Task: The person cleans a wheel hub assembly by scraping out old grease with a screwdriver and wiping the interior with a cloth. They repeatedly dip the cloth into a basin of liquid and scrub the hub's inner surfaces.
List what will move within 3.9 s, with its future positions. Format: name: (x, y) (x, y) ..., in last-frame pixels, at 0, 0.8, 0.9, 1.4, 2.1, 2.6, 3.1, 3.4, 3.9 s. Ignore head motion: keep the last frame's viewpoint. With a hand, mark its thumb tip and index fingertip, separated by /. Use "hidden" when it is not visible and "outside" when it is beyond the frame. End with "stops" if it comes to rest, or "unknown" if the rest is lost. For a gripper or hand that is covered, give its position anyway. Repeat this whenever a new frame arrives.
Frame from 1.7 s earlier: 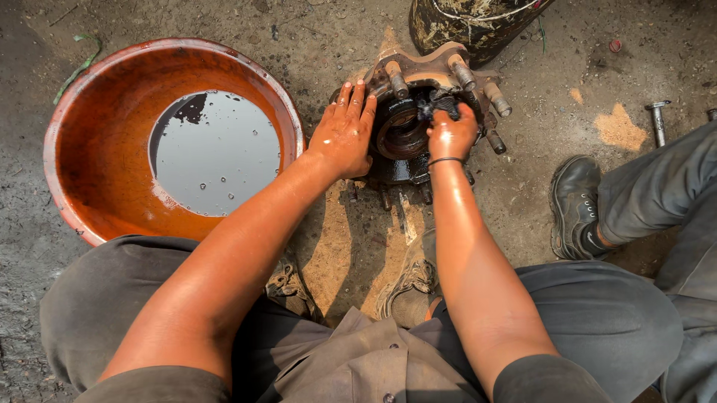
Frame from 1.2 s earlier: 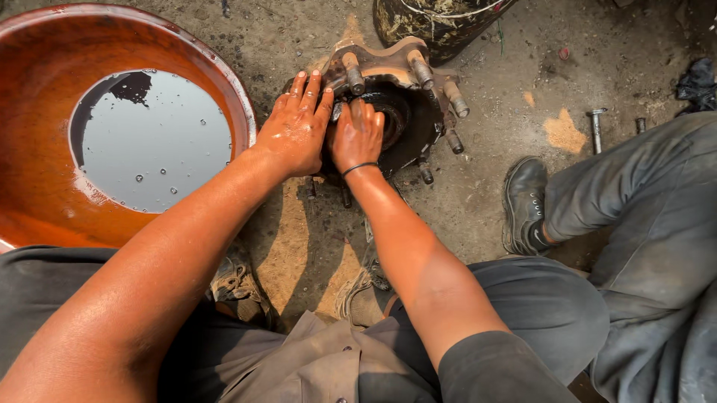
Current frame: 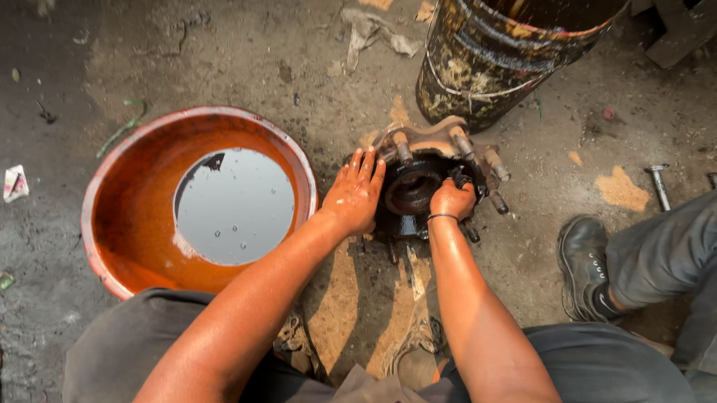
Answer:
dark greasy cloth: (460, 177) (432, 214) (439, 211) (392, 211) (395, 197) (398, 191) (390, 200) (402, 194) (421, 183)
right hand: (445, 178)/(448, 184) (413, 238)/(415, 218) (424, 234)/(429, 212) (400, 217)/(400, 205) (387, 212)/(395, 192) (382, 221)/(386, 202) (392, 207)/(397, 196) (410, 213)/(415, 211) (403, 200)/(404, 195)

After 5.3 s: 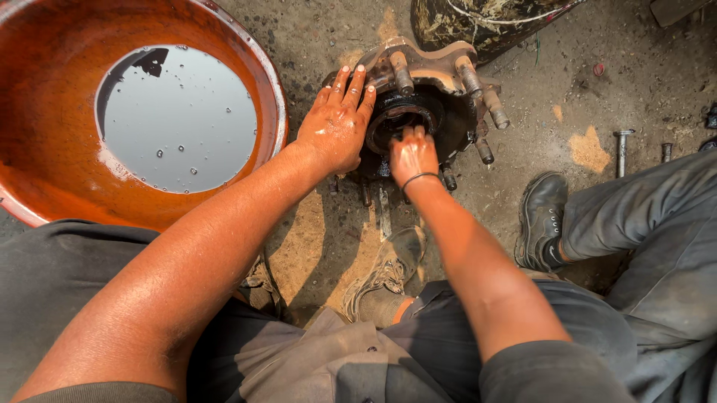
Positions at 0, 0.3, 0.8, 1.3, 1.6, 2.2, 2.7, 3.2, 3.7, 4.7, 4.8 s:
dark greasy cloth: (399, 133) (378, 133) (376, 134) (375, 136) (374, 137) (419, 119) (424, 122) (429, 126) (428, 122) (412, 137) (411, 134)
right hand: (396, 148)/(400, 149) (381, 137)/(379, 127) (395, 153)/(400, 150) (413, 152)/(421, 152) (385, 135)/(387, 121) (416, 119)/(409, 119) (402, 155)/(407, 150) (432, 129)/(424, 127) (418, 128)/(442, 124) (425, 129)/(435, 139) (426, 126)/(438, 134)

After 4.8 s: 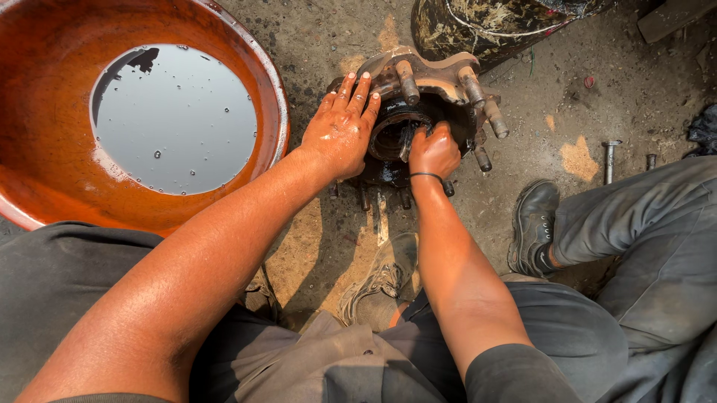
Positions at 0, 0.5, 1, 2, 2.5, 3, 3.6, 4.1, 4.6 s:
dark greasy cloth: (409, 137) (390, 147) (407, 134) (397, 146) (406, 135) (385, 135) (383, 137) (412, 113) (397, 136)
right hand: (424, 129)/(436, 137) (409, 150)/(410, 159) (413, 142)/(421, 131) (390, 159)/(411, 144) (395, 153)/(430, 136) (384, 139)/(380, 140) (379, 146)/(383, 148) (437, 116)/(417, 121) (400, 139)/(400, 138)

